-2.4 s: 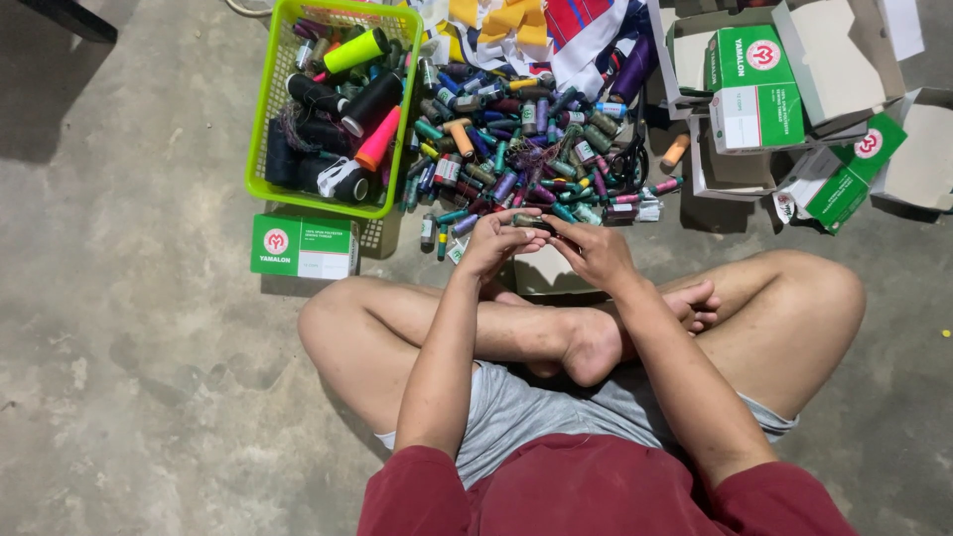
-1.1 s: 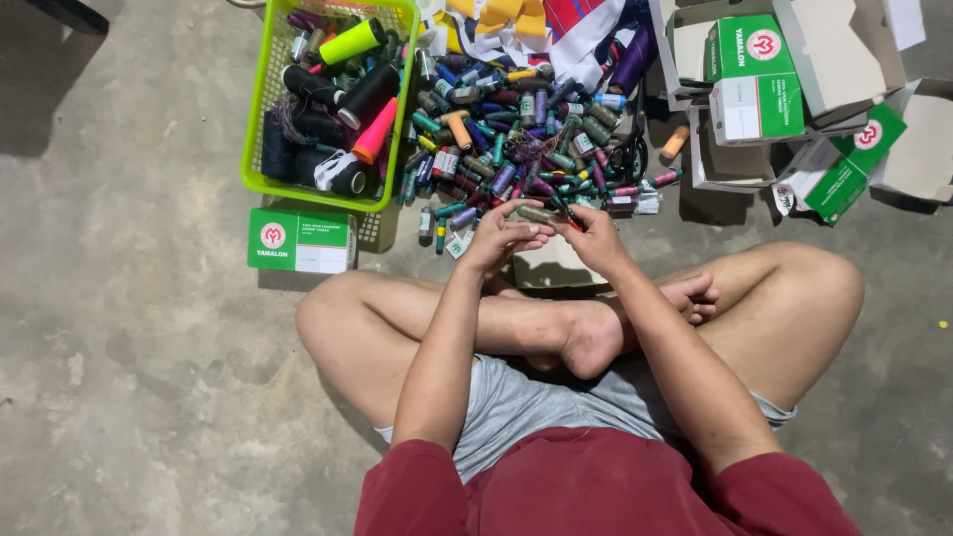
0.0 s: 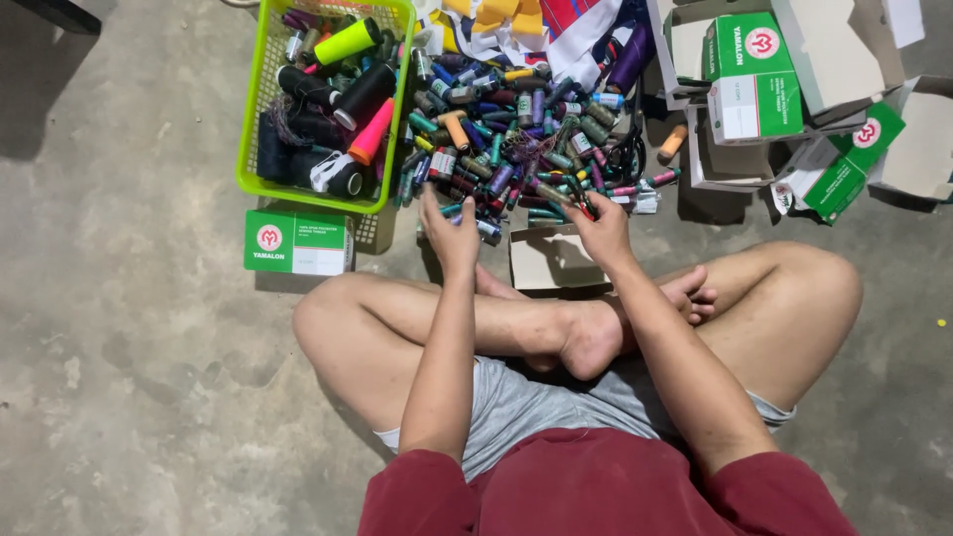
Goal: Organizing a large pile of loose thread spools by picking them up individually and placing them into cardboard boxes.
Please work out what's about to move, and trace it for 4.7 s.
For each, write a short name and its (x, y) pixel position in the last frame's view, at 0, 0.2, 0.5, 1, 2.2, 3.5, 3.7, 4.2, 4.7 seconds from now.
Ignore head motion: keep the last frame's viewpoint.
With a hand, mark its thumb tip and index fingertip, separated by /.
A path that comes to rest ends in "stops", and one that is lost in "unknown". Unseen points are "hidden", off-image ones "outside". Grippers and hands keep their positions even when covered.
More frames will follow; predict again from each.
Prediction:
red-handled thread snips: (584, 203) (579, 200) (579, 206) (580, 199) (567, 224) (544, 245) (552, 240) (574, 226) (569, 219)
olive green thread spool: (552, 194) (550, 195) (547, 198) (544, 187) hidden hidden hidden (529, 259) (529, 259)
small open cardboard box: (557, 258) (557, 258) (557, 258) (557, 258) (552, 255) (578, 253) stops
left hand: (472, 202)/(428, 184) (469, 219)/(439, 189) (492, 200)/(491, 193) (525, 223)/(520, 212) (506, 238)/(503, 243) (521, 249)/(519, 253) (527, 249)/(519, 250) (514, 215)/(520, 205) (526, 228)/(529, 212)
right hand: (560, 203)/(572, 213) (559, 204)/(563, 200) (559, 210)/(561, 201) (561, 199)/(563, 196) (558, 236)/(565, 241) (544, 257)/(546, 254) (552, 244)/(555, 248) (573, 228)/(572, 220) (567, 224)/(564, 218)

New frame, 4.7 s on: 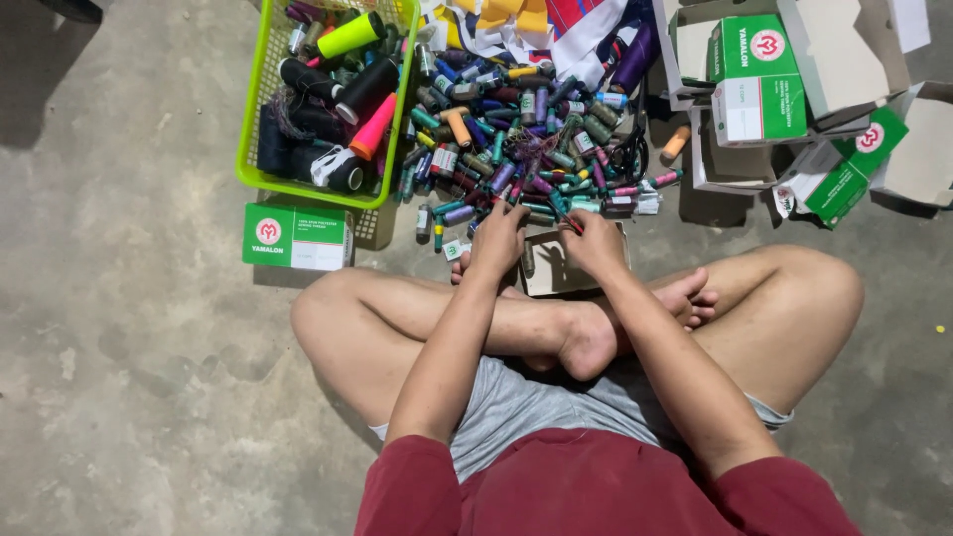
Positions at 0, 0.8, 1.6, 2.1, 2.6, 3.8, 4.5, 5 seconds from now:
red-handled thread snips: (567, 222) (590, 206) (595, 200) (589, 206) (600, 206) (549, 241) (555, 222) (547, 247)
olive green thread spool: (539, 219) (542, 212) (536, 208) (545, 209) (536, 212) (535, 260) stops
olive green thread spool: hidden hidden hidden hidden hidden hidden (515, 213) (532, 238)
left hand: (524, 230)/(528, 214) (531, 220)/(534, 207) (515, 201)/(518, 197) (530, 211)/(533, 210) (526, 211)/(531, 206) (516, 222)/(516, 221) (526, 216)/(525, 215) (543, 239)/(540, 223)
right hand: (565, 227)/(562, 220) (564, 207)/(563, 204) (566, 202)/(564, 199) (562, 205)/(560, 205) (576, 195)/(567, 220) (543, 263)/(550, 265) (559, 231)/(554, 229) (555, 245)/(551, 242)

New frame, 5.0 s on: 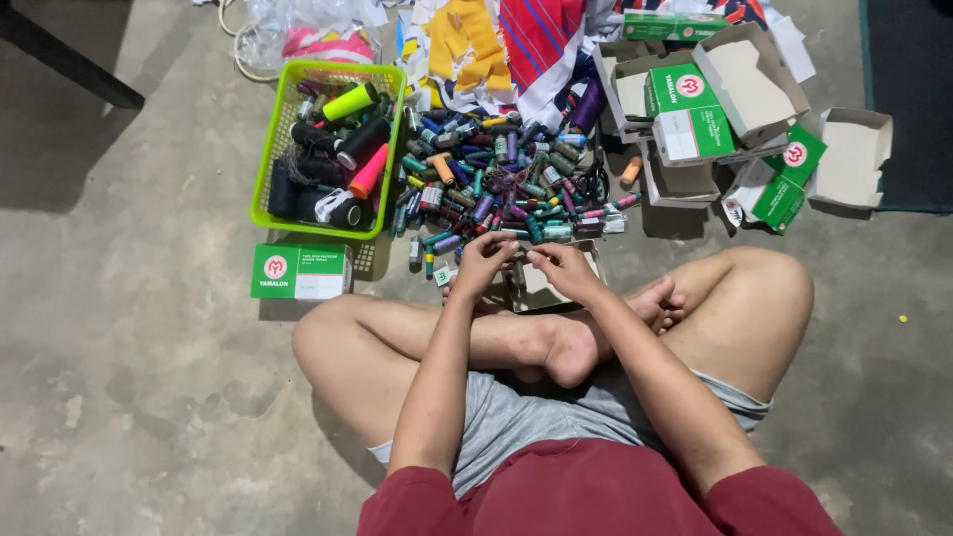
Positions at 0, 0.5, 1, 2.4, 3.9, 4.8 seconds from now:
red-handled thread snips: (524, 255) (511, 261) (512, 244) (491, 226) (490, 230) (545, 210)
olive green thread spool: (509, 246) hidden hidden (508, 221) (516, 217) (506, 212)
left hand: (519, 244)/(516, 233) (493, 231)/(500, 228) (498, 214)/(499, 214) (519, 228)/(515, 213) (510, 216)/(510, 209) (502, 215)/(501, 209)
right hand: (531, 251)/(528, 251) (552, 234)/(549, 228) (551, 196)/(557, 193) (519, 218)/(519, 205) (495, 261)/(496, 248) (520, 224)/(517, 210)

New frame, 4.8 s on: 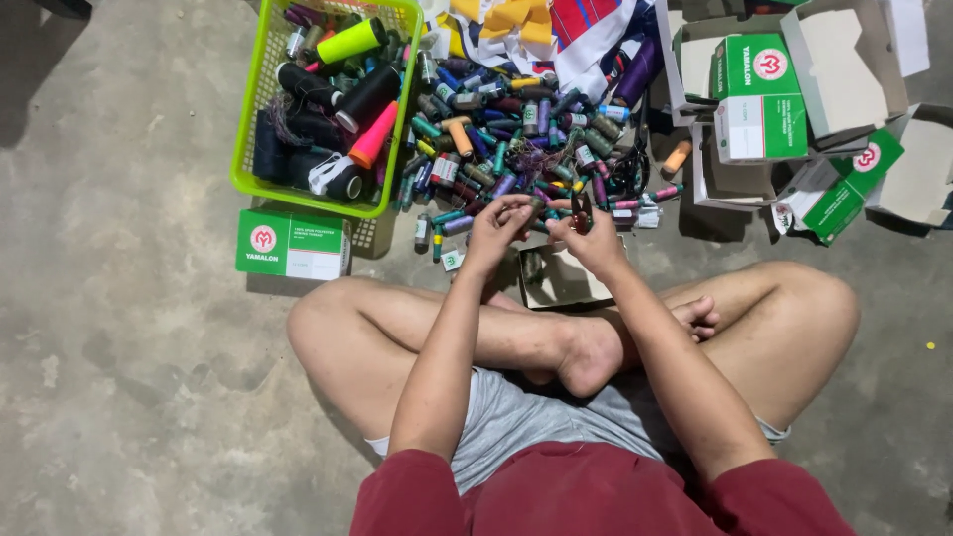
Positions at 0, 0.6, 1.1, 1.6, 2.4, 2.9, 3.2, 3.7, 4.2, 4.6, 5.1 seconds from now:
red-handled thread snips: (581, 211) (582, 210) (589, 205) (581, 213) (598, 205) (584, 213) (581, 213) (583, 211) (583, 211) (576, 224) (560, 240)
left hand: (528, 209)/(527, 199) (527, 208)/(523, 196) (535, 218)/(529, 197) (541, 221)/(525, 192) (536, 235)/(528, 205) (542, 218)/(525, 188) (537, 220)/(522, 198) stops
right hand: (550, 224)/(548, 206) (551, 220)/(548, 221) (555, 206)/(555, 197) (543, 226)/(544, 205) (557, 209)/(563, 193) (547, 219)/(548, 202) (545, 223)/(545, 204) (547, 218)/(546, 202) (548, 218)/(549, 205) (591, 189)/(561, 215) (549, 209)/(563, 243)

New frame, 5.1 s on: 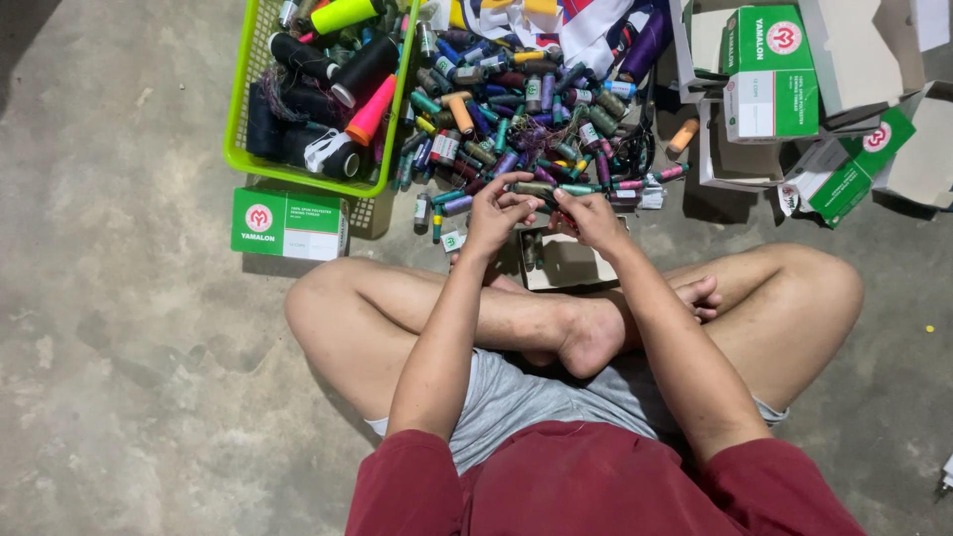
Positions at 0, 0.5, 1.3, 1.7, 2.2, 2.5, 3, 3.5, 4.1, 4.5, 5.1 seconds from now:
red-handled thread snips: (563, 220) (562, 221) (563, 217) (571, 201) (570, 194) (571, 195) (592, 183) (580, 186) (603, 177) (608, 174) (589, 183)
olive green thread spool: (533, 189) (536, 192) (538, 193) (532, 188) (536, 191) (533, 190) (533, 189) (539, 192) (560, 170) (568, 165) (551, 193)
left hand: (535, 204)/(531, 175) (538, 208)/(537, 178) (539, 209)/(538, 179) (535, 204)/(533, 176) (539, 208)/(536, 178) (536, 207)/(533, 177) (538, 206)/(534, 176) (540, 208)/(537, 177) (492, 180)/(443, 137) (490, 177)/(479, 160) (519, 191)/(517, 172)
right hand: (552, 188)/(566, 224) (547, 195)/(552, 225) (550, 192)/(556, 225) (575, 177)/(562, 212) (577, 180)/(553, 204) (577, 174)/(549, 201) (606, 162)/(579, 174) (552, 196)/(557, 187) (578, 173)/(581, 174) (589, 169)/(588, 176) (568, 187)/(578, 207)

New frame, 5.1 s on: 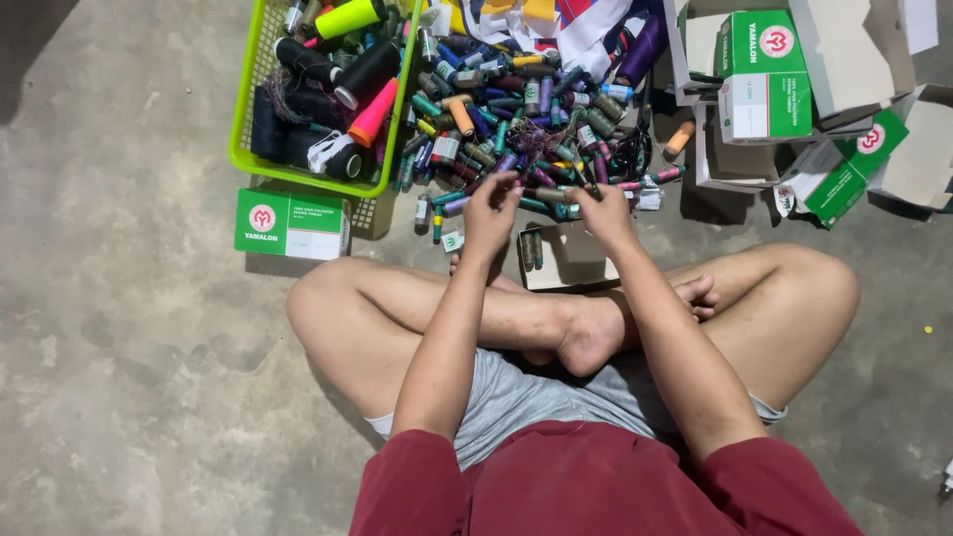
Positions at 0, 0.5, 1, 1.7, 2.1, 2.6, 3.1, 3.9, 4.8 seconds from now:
red-handled thread snips: (588, 185) (569, 224) (565, 219) (570, 205) (594, 182) (593, 185) (664, 196) (635, 187) (609, 206)
olive green thread spool: (551, 195) (550, 233) (545, 245) stops
olive green thread spool: hidden hidden hidden hidden hidden hidden hidden (624, 88) (525, 229)
left hand: (519, 192)/(517, 174) (531, 202)/(535, 200) (519, 199)/(524, 197) (521, 200)/(525, 197) (528, 202)/(529, 196) (531, 230)/(538, 223) (550, 214)/(558, 203) (610, 105)/(619, 97) (518, 227)/(511, 207)
right hand: (568, 189)/(577, 209) (555, 239)/(576, 236) (559, 233)/(571, 236) (562, 214)/(568, 223) (585, 190)/(580, 185) (586, 190)/(590, 194) (649, 200)/(648, 206) (616, 194)/(619, 195) (588, 212)/(585, 207)

